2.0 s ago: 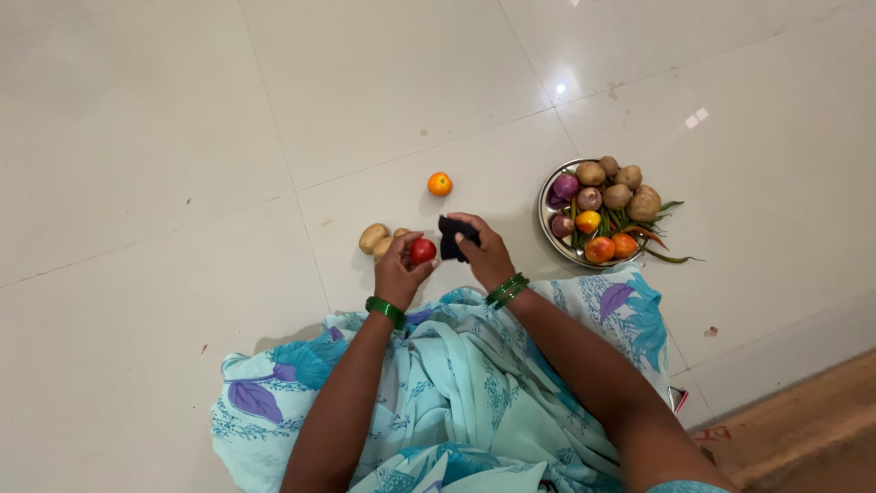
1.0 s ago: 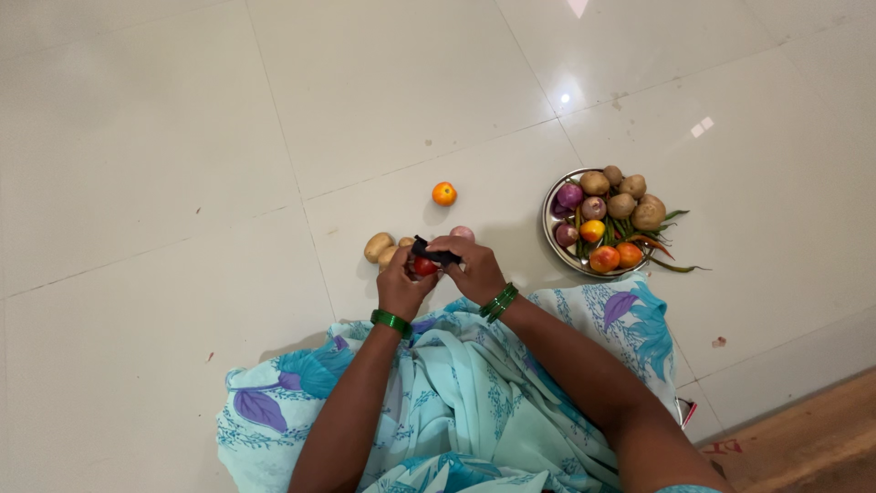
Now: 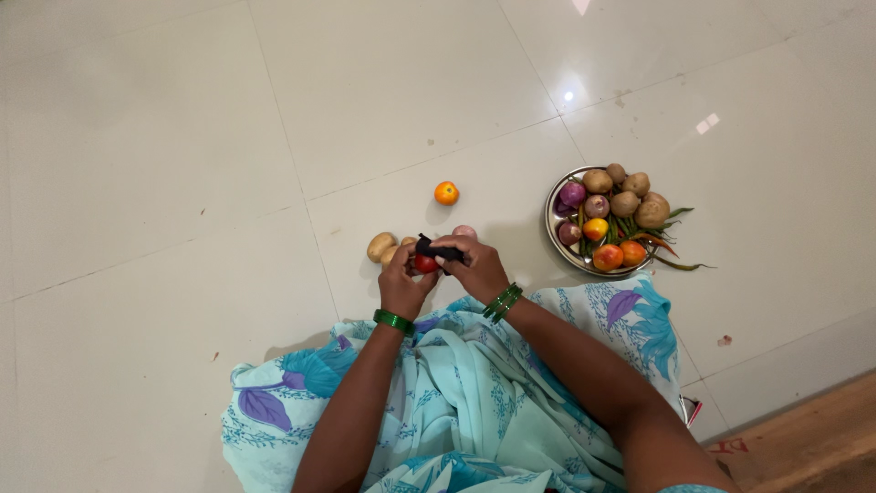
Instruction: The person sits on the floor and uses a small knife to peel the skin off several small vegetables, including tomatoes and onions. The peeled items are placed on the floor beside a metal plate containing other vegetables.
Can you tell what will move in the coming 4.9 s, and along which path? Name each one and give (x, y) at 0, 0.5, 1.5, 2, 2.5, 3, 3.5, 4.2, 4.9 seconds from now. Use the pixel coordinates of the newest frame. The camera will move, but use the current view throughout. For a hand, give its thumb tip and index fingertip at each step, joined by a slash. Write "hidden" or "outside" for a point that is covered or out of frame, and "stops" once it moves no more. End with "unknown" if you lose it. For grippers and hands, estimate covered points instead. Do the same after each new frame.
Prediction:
small black cloth: (439, 251) (424, 259) (450, 253) (427, 259) (441, 253) (450, 251) (429, 261) (445, 252) (424, 266)
right hand: (441, 260)/(434, 245) (441, 275)/(427, 257) (448, 251)/(443, 242) (440, 274)/(425, 257) (441, 260)/(436, 243) (449, 249)/(445, 243) (441, 274)/(427, 255) (443, 254)/(439, 243) (434, 278)/(419, 260)

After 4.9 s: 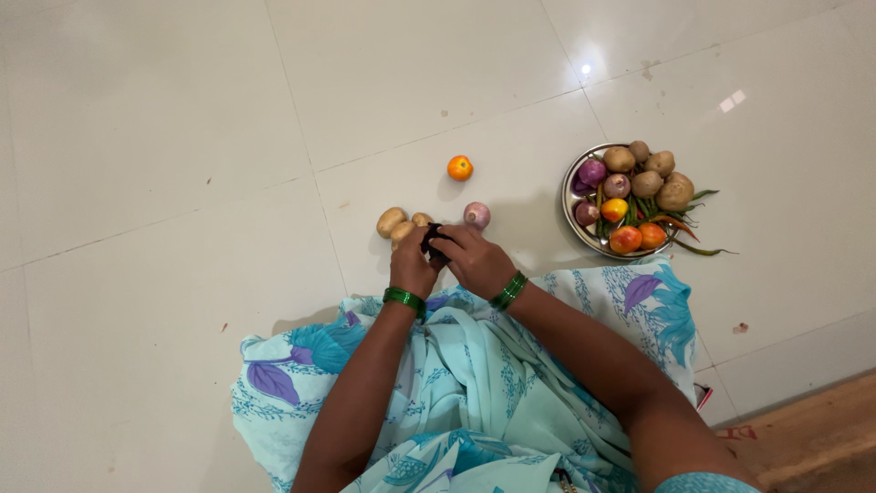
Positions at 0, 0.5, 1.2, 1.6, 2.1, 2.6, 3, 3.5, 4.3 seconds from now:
small black cloth: (437, 245) (456, 232) (463, 236) (463, 235) (439, 238) (461, 236) (463, 234) (454, 232) (462, 238)
right hand: (447, 257)/(432, 239) (454, 236)/(450, 226) (463, 228)/(454, 226) (461, 227)/(453, 221) (450, 257)/(437, 233) (462, 228)/(453, 224) (463, 227)/(457, 220) (452, 239)/(448, 224) (464, 226)/(452, 223)

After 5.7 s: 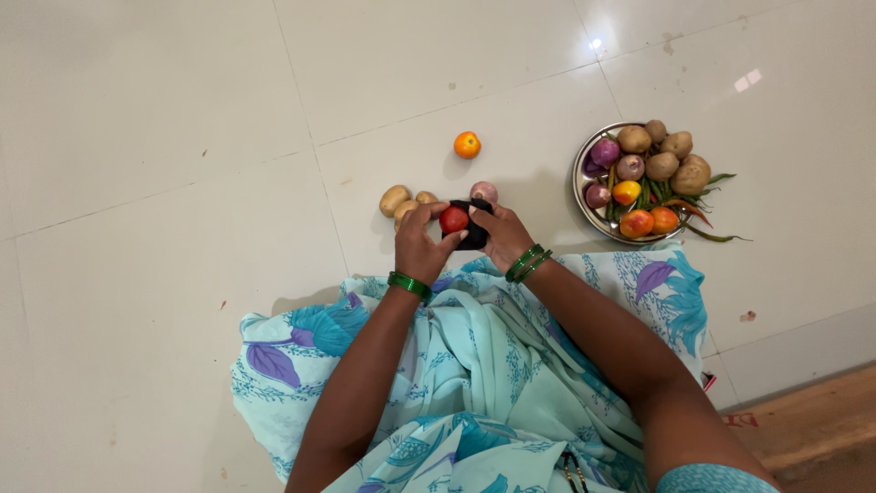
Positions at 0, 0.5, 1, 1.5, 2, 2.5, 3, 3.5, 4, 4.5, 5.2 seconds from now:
red tomato: (453, 219) (452, 216) (449, 221) (452, 202) (495, 155) (481, 152) (484, 157) stops
small black cloth: (472, 225) (470, 233) (473, 225) (471, 212) (511, 160) (501, 159) (507, 157) (516, 159) (625, 167) (610, 172) (588, 179)
yellow tomato with a red blush: (626, 192) (626, 192) (626, 192) (626, 192) (626, 192) (626, 192) (626, 192) (626, 192) (626, 192) (548, 208) (455, 227)
left hand: (464, 235)/(444, 207) (464, 230)/(447, 198) (465, 232)/(443, 205) (466, 228)/(429, 199) (459, 227)/(427, 202) (463, 226)/(435, 202) (462, 224)/(435, 200) (454, 221)/(427, 196) (453, 223)/(429, 199) (454, 230)/(433, 207) (451, 213)/(435, 201)
right hand: (475, 209)/(465, 207) (474, 212)/(459, 214) (464, 238)/(467, 198) (449, 214)/(461, 185) (491, 167)/(509, 147) (487, 166)/(498, 147) (488, 164)/(505, 143) (499, 163)/(511, 144) (617, 185)/(622, 166) (599, 182)/(627, 156) (575, 186)/(592, 164)

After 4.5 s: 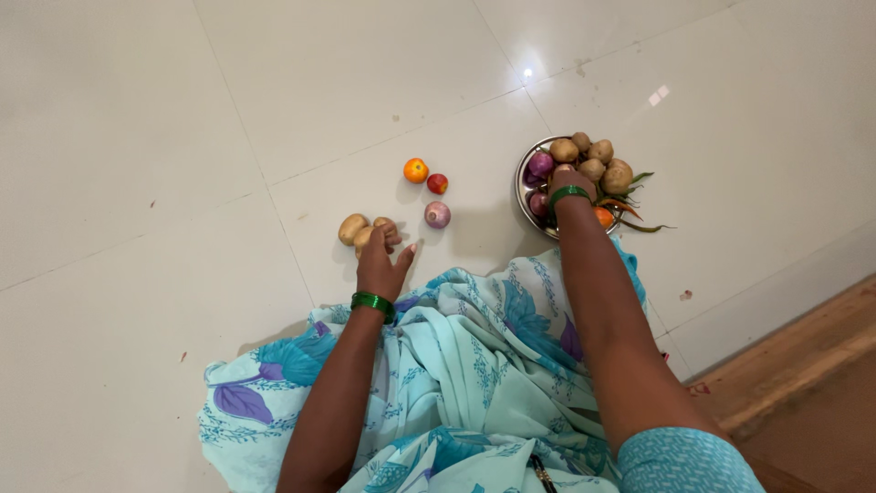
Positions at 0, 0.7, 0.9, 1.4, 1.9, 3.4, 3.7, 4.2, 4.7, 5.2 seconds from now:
small black cloth: (552, 186) (534, 194) (492, 203) (467, 207) (395, 238) (416, 231) (405, 235) stops
yellow tomato with a red blush: (498, 220) (416, 247) (394, 254) (399, 245) hidden (401, 243) (401, 246) hidden hidden hidden
left hand: (416, 249)/(394, 230) (411, 234)/(395, 224) (374, 230)/(397, 236) (417, 253)/(405, 232) (419, 251)/(394, 225) (421, 247)/(401, 229) stops
right hand: (545, 197)/(566, 172) (523, 201)/(535, 180) (481, 202)/(473, 179) (465, 205)/(464, 193) (415, 259)/(393, 230) (416, 245)/(409, 222) (417, 246)/(407, 233) (423, 242)/(406, 229) (424, 241)/(409, 238) (426, 239)/(411, 235)

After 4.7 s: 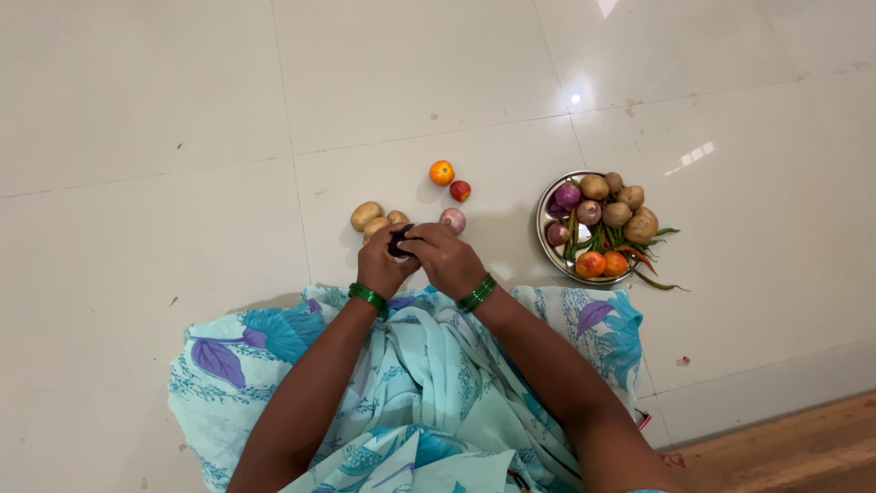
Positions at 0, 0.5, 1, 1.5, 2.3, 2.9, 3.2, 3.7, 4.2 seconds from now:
small black cloth: (401, 242) (401, 242) (410, 235) (415, 233) (404, 242) (405, 239) (408, 241) (431, 234) (428, 232)
right hand: (420, 249)/(406, 242) (422, 247)/(408, 239) (428, 241)/(412, 232) (430, 236)/(416, 227) (426, 242)/(412, 235) (426, 240)/(413, 229) (411, 255)/(409, 232) (428, 230)/(424, 221) (429, 233)/(425, 222)

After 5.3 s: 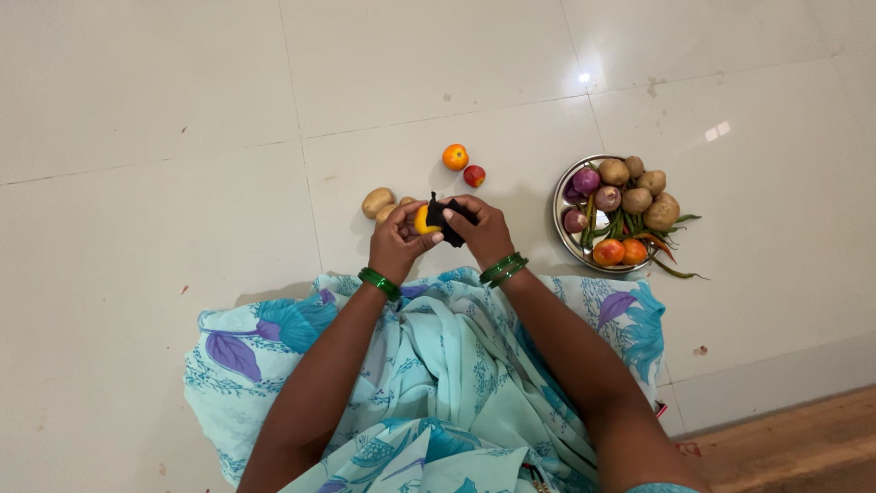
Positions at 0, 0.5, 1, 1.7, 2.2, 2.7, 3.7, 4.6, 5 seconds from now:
small black cloth: (450, 218) (453, 217) (458, 214) (453, 216) (444, 213) (431, 215) (455, 239) (470, 213) (496, 189)
yellow tomato with a red blush: (426, 219) (426, 216) (435, 218) (429, 215) (421, 212) (420, 213) (431, 214) (456, 189) (492, 165)
left hand: (439, 237)/(426, 205) (431, 225)/(427, 201) (430, 225)/(426, 215) (428, 223)/(430, 213) (423, 219)/(424, 208) (424, 231)/(427, 206) (443, 235)/(425, 200) (432, 245)/(427, 209) (435, 243)/(429, 207)
right hand: (445, 212)/(440, 201) (448, 213)/(443, 201) (449, 213)/(447, 199) (448, 217)/(440, 200) (443, 223)/(438, 203) (446, 224)/(434, 211) (450, 212)/(446, 208) (451, 195)/(466, 179) (485, 168)/(503, 163)

